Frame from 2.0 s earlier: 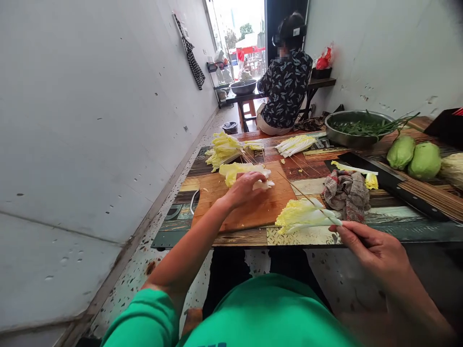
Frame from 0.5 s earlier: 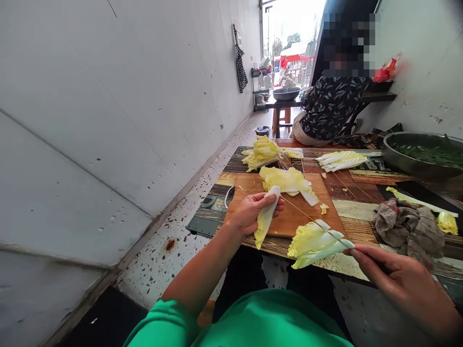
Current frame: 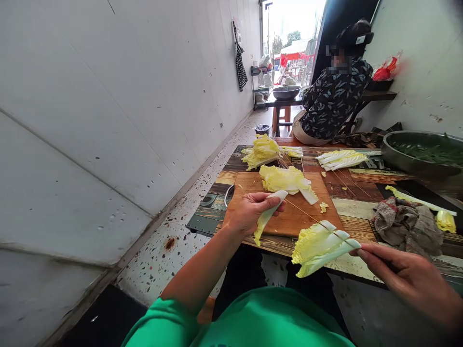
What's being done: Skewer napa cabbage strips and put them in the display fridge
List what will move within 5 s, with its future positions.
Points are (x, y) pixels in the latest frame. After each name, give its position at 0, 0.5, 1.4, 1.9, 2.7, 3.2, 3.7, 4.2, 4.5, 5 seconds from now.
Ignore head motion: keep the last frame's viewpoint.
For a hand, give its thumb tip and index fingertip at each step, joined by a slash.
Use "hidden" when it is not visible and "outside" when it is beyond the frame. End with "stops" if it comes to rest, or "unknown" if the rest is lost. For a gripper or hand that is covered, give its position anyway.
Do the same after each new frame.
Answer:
bamboo skewer threaded with cabbage strips: (322, 246) (320, 245) (316, 243) (307, 237) (252, 202) (256, 199) (254, 199) (240, 212) (249, 196) (249, 194)
narrow napa cabbage strip: (268, 215) (272, 221) (279, 225) (277, 225) (235, 201) (239, 199) (235, 199) (221, 212) (232, 194) (233, 196)
left hand: (283, 199)/(282, 200) (290, 207)/(288, 208) (303, 214)/(300, 214) (297, 211)/(295, 211) (259, 236)/(258, 217) (269, 242)/(263, 216) (260, 238)/(257, 214) (253, 248)/(251, 221) (253, 220)/(250, 200) (261, 231)/(259, 208)

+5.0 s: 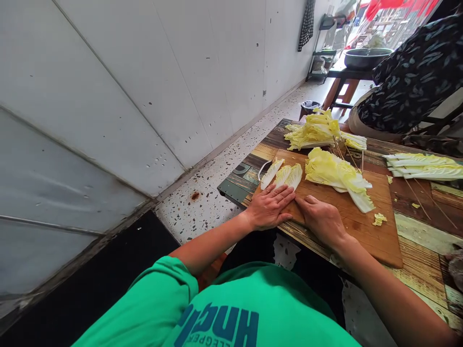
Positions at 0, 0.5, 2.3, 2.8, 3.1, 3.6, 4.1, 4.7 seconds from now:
bamboo skewer threaded with cabbage strips: (289, 177) (287, 177) hidden hidden (395, 278) (348, 261) (352, 266) (353, 271)
napa cabbage strip: hidden hidden (346, 182) (339, 179) (368, 168) (328, 207) (328, 206) (336, 208)
left hand: (293, 219)/(296, 195) (292, 218)/(295, 196) (353, 202)/(365, 200) (357, 205)/(368, 205) (405, 186)/(399, 184) (370, 200)/(349, 198) (368, 203)/(350, 200) (370, 212)/(349, 209)
right hand: (302, 207)/(296, 201) (313, 212)/(301, 203) unknown

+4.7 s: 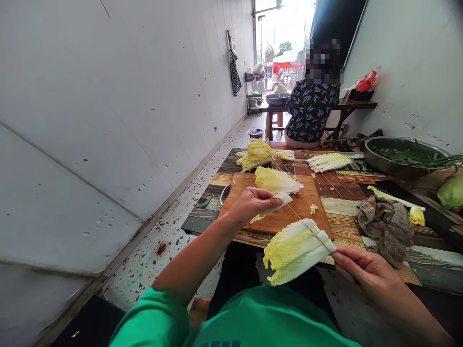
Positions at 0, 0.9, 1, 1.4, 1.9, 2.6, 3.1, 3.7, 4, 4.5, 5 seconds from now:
bamboo skewer threaded with cabbage strips: (298, 251) (292, 250) (293, 243) (293, 237) (306, 236) (301, 240) (300, 245) (306, 250) (307, 254) (304, 248) (309, 244)
napa cabbage strip: (270, 207) (275, 214) (275, 213) (276, 209) (265, 201) (265, 205) (266, 207) (273, 208) (275, 211) (283, 208) (260, 203)
left hand: (285, 203)/(279, 205) (292, 210)/(287, 213) (293, 209)/(289, 211) (294, 203)/(294, 206) (278, 190)/(276, 198) (279, 191)/(277, 202) (282, 195)/(279, 203) (288, 209)/(286, 210) (289, 211)/(285, 215) (297, 211)/(293, 214) (272, 191)/(270, 199)
right hand: (332, 254)/(317, 256) (326, 248)/(313, 254) (326, 244)/(312, 249) (327, 239)/(313, 242) (336, 241)/(321, 239) (334, 246)/(320, 243) (333, 249)/(319, 247) (340, 250)/(325, 249) (342, 252)/(327, 252) (339, 245)/(323, 247) (343, 246)/(330, 245)

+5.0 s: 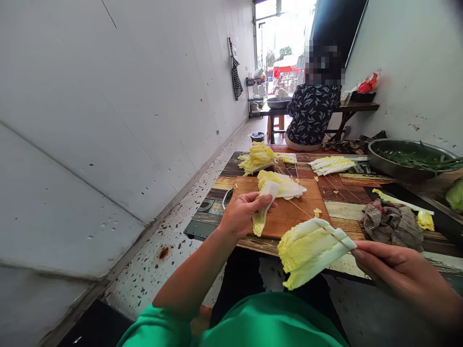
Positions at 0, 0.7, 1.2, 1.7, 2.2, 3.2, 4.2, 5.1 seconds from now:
bamboo skewer threaded with cabbage strips: (313, 251) (306, 253) (305, 255) (301, 261) (292, 246) (318, 217) stops
napa cabbage strip: (263, 208) (266, 213) (268, 214) (275, 219) (277, 214) (302, 211) stops
black cleaver: (427, 208) (427, 208) (427, 208) (427, 208) (427, 208) (427, 208) (451, 204) (413, 195)
left hand: (275, 196)/(273, 203) (280, 201)/(277, 206) (283, 206)/(279, 210) (289, 217)/(283, 219) (293, 214)/(288, 212) (299, 235)/(303, 228) (301, 230)/(303, 229) (302, 230)/(302, 230)
right hand: (349, 253)/(335, 251) (339, 254)/(326, 252) (339, 255)/(325, 254) (337, 253)/(325, 257) (328, 241)/(315, 245) (340, 245)/(330, 233) outside/(460, 220) (423, 213)/(437, 231)

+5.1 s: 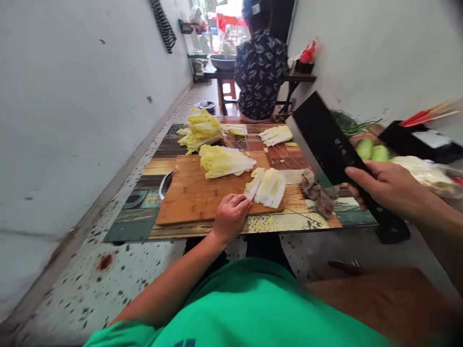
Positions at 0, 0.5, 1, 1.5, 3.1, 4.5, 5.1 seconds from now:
bamboo skewer threaded with cabbage strips: (268, 187) (266, 182) (266, 182) (265, 181) (266, 186) (298, 111) (279, 132)
black cleaver: (336, 154) (275, 201) (274, 200) (270, 200) (322, 165) (330, 172) (330, 172)
left hand: (251, 204)/(252, 204) (250, 202)/(250, 204) (250, 203)/(250, 204) (249, 203)/(250, 204) (232, 198)/(239, 190) stops
right hand: (341, 170)/(348, 183) (289, 210)/(292, 214) (287, 208)/(292, 214) (287, 207)/(290, 211) (336, 174)/(331, 177) (297, 127)/(298, 135) (353, 168)/(352, 170)

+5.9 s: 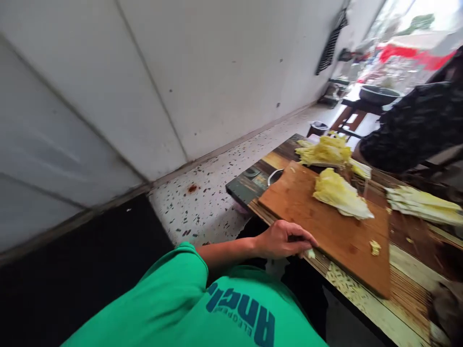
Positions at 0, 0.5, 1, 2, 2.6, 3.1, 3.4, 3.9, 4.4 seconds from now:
small cabbage stem trimming: (310, 254) (238, 204) hidden hidden hidden hidden hidden hidden hidden
bare bamboo skewer: hidden hidden (387, 269) (383, 294) outside outside outside outside outside
napa cabbage strip: hidden hidden hidden (356, 230) (345, 280) (327, 272) (329, 272) (341, 274) (346, 281)
left hand: (311, 246)/(320, 246) (239, 195)/(240, 197) (215, 174)/(214, 168) (384, 227)/(374, 224) (389, 280)/(362, 270) (363, 255)/(355, 257) (363, 255)/(351, 258) (383, 271)/(361, 270) (390, 284)/(368, 282)

